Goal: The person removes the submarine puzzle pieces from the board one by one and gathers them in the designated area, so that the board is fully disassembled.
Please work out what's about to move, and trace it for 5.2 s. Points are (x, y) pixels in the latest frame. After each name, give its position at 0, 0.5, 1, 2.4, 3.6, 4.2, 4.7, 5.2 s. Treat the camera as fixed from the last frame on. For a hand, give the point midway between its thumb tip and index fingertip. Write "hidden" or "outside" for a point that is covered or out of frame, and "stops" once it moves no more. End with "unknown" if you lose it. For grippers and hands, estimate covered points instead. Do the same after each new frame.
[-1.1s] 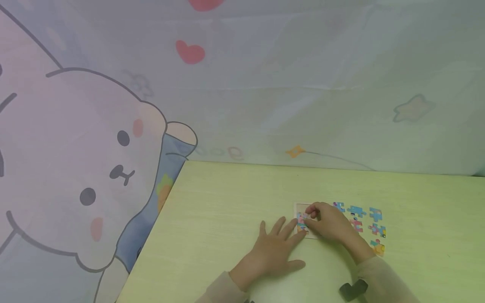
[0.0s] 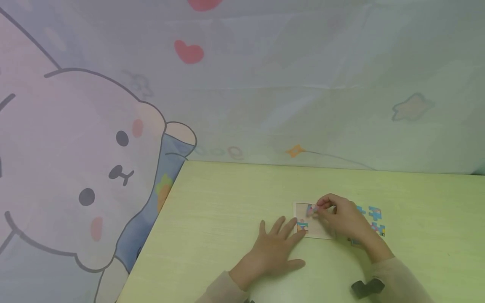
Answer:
pink and blue puzzle piece: (312, 210) (333, 209) (340, 218) hidden (339, 217) stops
orange and blue puzzle piece: (302, 226) (302, 226) (302, 226) (302, 226) (302, 226) (303, 224) (324, 221) (341, 232)
right hand: (310, 204) (330, 205) (336, 211) (322, 211) (295, 219) (299, 216) (317, 212) (331, 220)

